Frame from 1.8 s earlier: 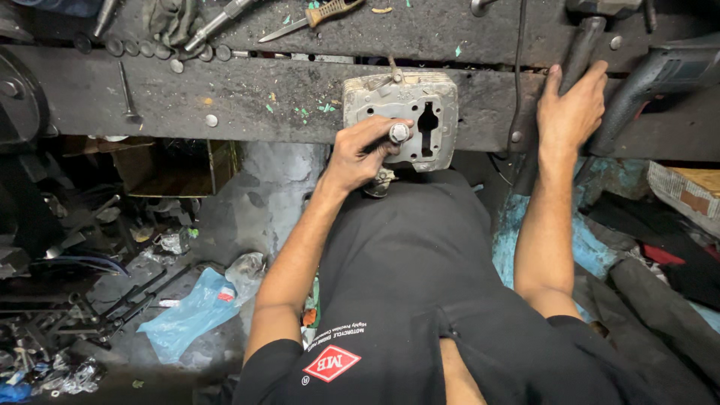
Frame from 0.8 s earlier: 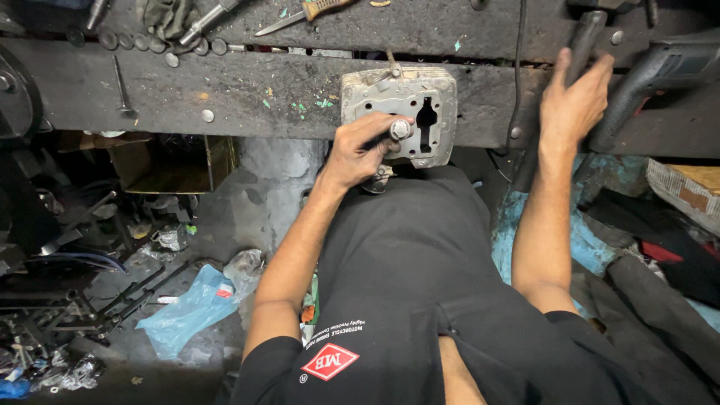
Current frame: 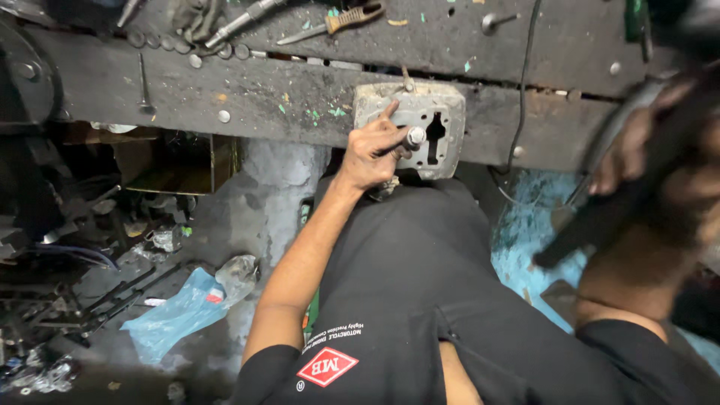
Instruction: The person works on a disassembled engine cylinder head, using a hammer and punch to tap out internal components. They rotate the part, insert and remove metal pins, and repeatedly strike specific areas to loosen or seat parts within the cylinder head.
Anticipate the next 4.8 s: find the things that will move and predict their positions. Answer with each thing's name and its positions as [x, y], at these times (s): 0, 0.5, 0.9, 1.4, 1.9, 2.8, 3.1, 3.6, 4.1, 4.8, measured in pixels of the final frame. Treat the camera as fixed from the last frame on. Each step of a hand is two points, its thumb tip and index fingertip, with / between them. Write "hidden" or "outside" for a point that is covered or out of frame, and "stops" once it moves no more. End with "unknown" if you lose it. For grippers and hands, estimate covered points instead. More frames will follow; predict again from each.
aluminium engine cylinder head: [411, 128] [411, 128] [411, 128] [411, 128] [411, 128] [406, 137] [432, 146] [411, 126] [406, 107] [412, 107]
short sledge hammer: [652, 152] [563, 161] [580, 156] [543, 151] [598, 67] [580, 78] stops
splined steel punch: [413, 137] [414, 139] [418, 136] [352, 105] [205, 12] [191, 41] stops
left hand: [388, 147]/[413, 125] [386, 148]/[413, 130] [393, 146]/[413, 133] [349, 116]/[359, 106] [205, 45]/[196, 10] [351, 177]/[352, 142] [375, 168]/[363, 142] [348, 126]/[349, 117] [369, 79]/[358, 50] [403, 89]/[381, 31]
right hand: [677, 144]/[632, 112] [549, 164]/[537, 144] [496, 174]/[503, 142] [522, 133]/[535, 112] [583, 64]/[623, 39] [438, 142]/[444, 96] [489, 95]/[459, 85] [454, 117]/[456, 91] [439, 67]/[456, 71] [443, 89]/[456, 72]

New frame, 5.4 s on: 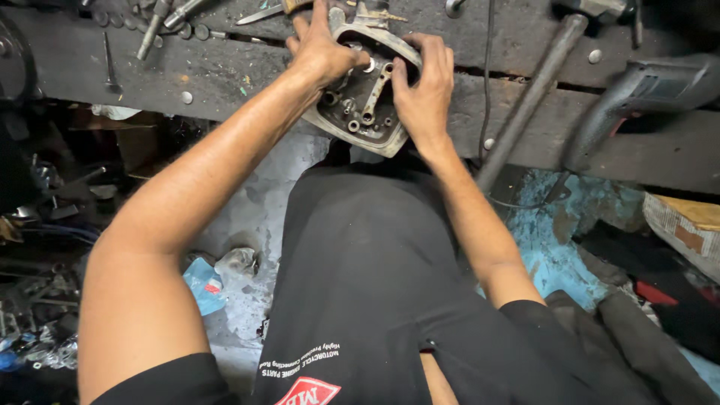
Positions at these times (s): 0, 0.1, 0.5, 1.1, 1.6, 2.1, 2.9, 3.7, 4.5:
aluminium engine cylinder head: [363, 88] [364, 84] [364, 87] [356, 90] [349, 158] [352, 156] [346, 89] [343, 90] [341, 94]
steel engine valve: [456, 4] [456, 4] [456, 4] [456, 4] [456, 4] [456, 4] outside [366, 47] [350, 54]
left hand: [368, 63]/outside [366, 63]/outside [358, 67]/outside [323, 135]/[301, 80] [294, 218]/[235, 155] [296, 224]/[239, 174] [306, 142]/[298, 94] [318, 105]/[279, 55] [319, 105]/[281, 54]
right hand: [399, 62]/[408, 41] [401, 61]/[409, 42] [404, 61]/[414, 41] [410, 51]/[405, 40] [424, 101]/[417, 82] [423, 102]/[413, 68] [423, 1]/outside [353, 56]/[366, 13] [336, 60]/[339, 38]

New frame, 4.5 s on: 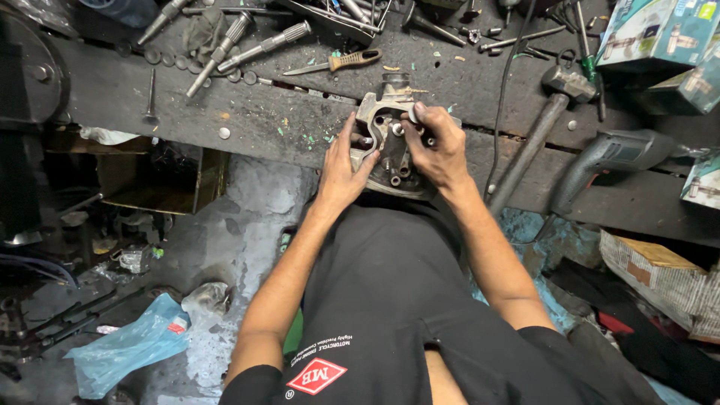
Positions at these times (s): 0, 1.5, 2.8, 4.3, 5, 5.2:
aluminium engine cylinder head: [394, 146] [390, 150] [398, 162] [400, 128] [422, 118] [417, 119]
tan-handled scraper: [332, 64] [332, 64] [332, 64] [330, 62] [455, 180] [480, 171]
steel engine valve: [412, 117] [434, 133] [521, 141] [511, 78] stops
left hand: [377, 155]/[350, 112] [428, 194]/[408, 116] [450, 134]/[441, 104] [329, 84]/[327, 57] [396, 135]/[408, 114] [393, 120]/[373, 63]
right hand: [407, 123]/[419, 110] [430, 145]/[436, 127] [533, 132]/[529, 134] [438, 121]/[448, 104] [464, 153]/[440, 149] [469, 165]/[469, 164]

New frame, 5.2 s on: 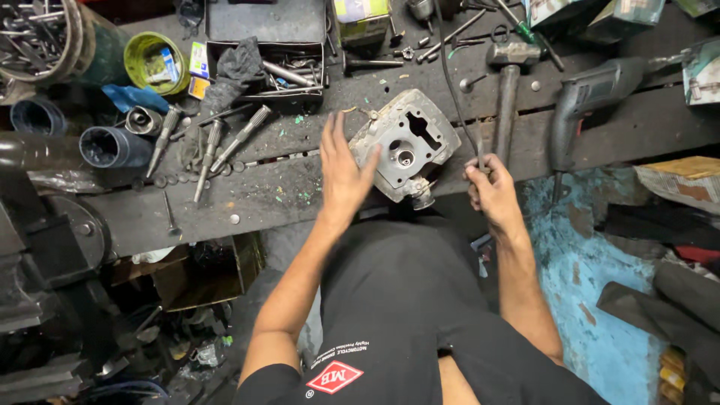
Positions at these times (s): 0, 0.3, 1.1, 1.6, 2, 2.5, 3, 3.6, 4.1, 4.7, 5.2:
aluminium engine cylinder head: [405, 146] [405, 145] [369, 163] [370, 159] [377, 153] [376, 148] [375, 146] [375, 138] [381, 139] stops
tan-handled scraper: [481, 166] [461, 135] [411, 172] [387, 157] [383, 148] [408, 143] [414, 144] [424, 133] [447, 135] stops
left hand: [385, 154]/[351, 116] [429, 200]/[396, 137] [331, 153]/[318, 136] [332, 149]/[322, 134] [334, 158]/[317, 141] [336, 162]/[322, 149] [329, 161]/[317, 147] [330, 163]/[319, 145] [337, 165]/[325, 146] stops
right hand: [468, 167]/[467, 166] [452, 143]/[464, 125] [412, 180]/[409, 168] [402, 171]/[388, 157] [404, 154]/[386, 143] [403, 153]/[399, 133] [396, 150]/[417, 137] [407, 139]/[407, 125] [417, 145]/[435, 128] [412, 141]/[423, 128] [404, 132]/[430, 140]

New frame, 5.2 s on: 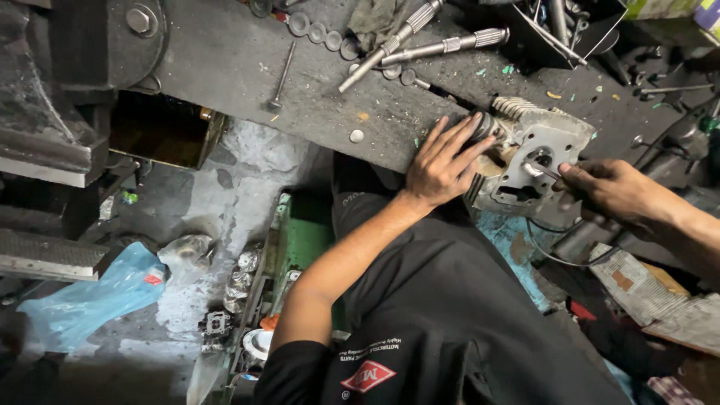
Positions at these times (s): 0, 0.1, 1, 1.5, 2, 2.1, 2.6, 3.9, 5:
aluminium engine cylinder head: [532, 158] [534, 159] [534, 157] [538, 159] [515, 166] [509, 167] [505, 168] [544, 186] [575, 208]
tan-handled scraper: [565, 180] [556, 179] [563, 182] [564, 181] [621, 169] [614, 159] [643, 177] stops
steel engine valve: [636, 154] [636, 154] [636, 154] [636, 154] [636, 154] [636, 154] [636, 154] [643, 166] [610, 205]
left hand: [472, 154]/[492, 136] [473, 156]/[493, 136] [473, 156]/[493, 136] [473, 156]/[493, 136] [460, 153]/[477, 139] [456, 152]/[471, 140] [457, 162]/[441, 134] [501, 139]/[494, 129] [531, 200]/[523, 173]
right hand: [565, 172]/[571, 191] [567, 184]/[585, 184] [563, 178]/[569, 192] [558, 178]/[567, 197] [608, 175]/[601, 178] [602, 169]/[612, 155] [549, 198]/[556, 179] [662, 176]/[686, 176] [627, 221]/[659, 221]

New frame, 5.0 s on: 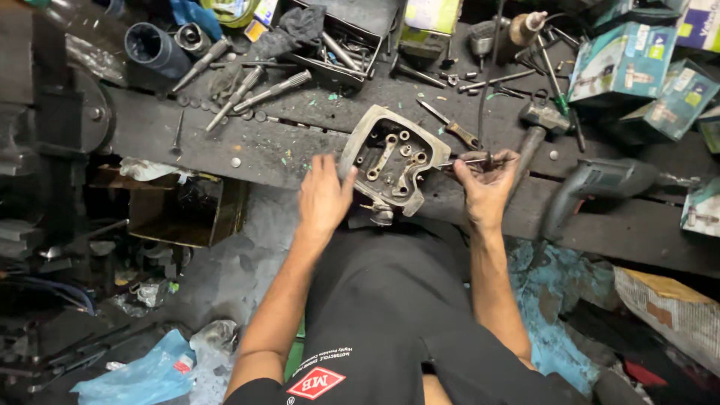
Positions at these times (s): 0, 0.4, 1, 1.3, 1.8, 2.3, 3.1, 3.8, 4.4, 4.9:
aluminium engine cylinder head: [393, 161] [391, 165] [359, 168] [359, 168] [361, 165] [358, 164] [348, 162] [346, 159] stops
steel engine valve: [467, 162] [444, 170] [405, 182] [400, 183] [388, 176] hidden hidden hidden hidden hidden
left hand: [354, 166]/[337, 145] [396, 129]/[399, 109] [320, 162]/[318, 155] [321, 162]/[323, 155] [324, 162]/[327, 154] [328, 163]/[332, 153] [385, 206]/[363, 150] [387, 201]/[360, 150] [385, 197]/[360, 149] [384, 198]/[352, 142]
right hand: [461, 164]/[493, 155] [450, 170]/[459, 158] [408, 183]/[421, 183] [401, 184]/[412, 184] [387, 197]/[389, 186] [372, 191]/[381, 165] [376, 190]/[380, 179] [377, 186]/[379, 175] [376, 181]/[382, 172] [369, 181]/[376, 169]

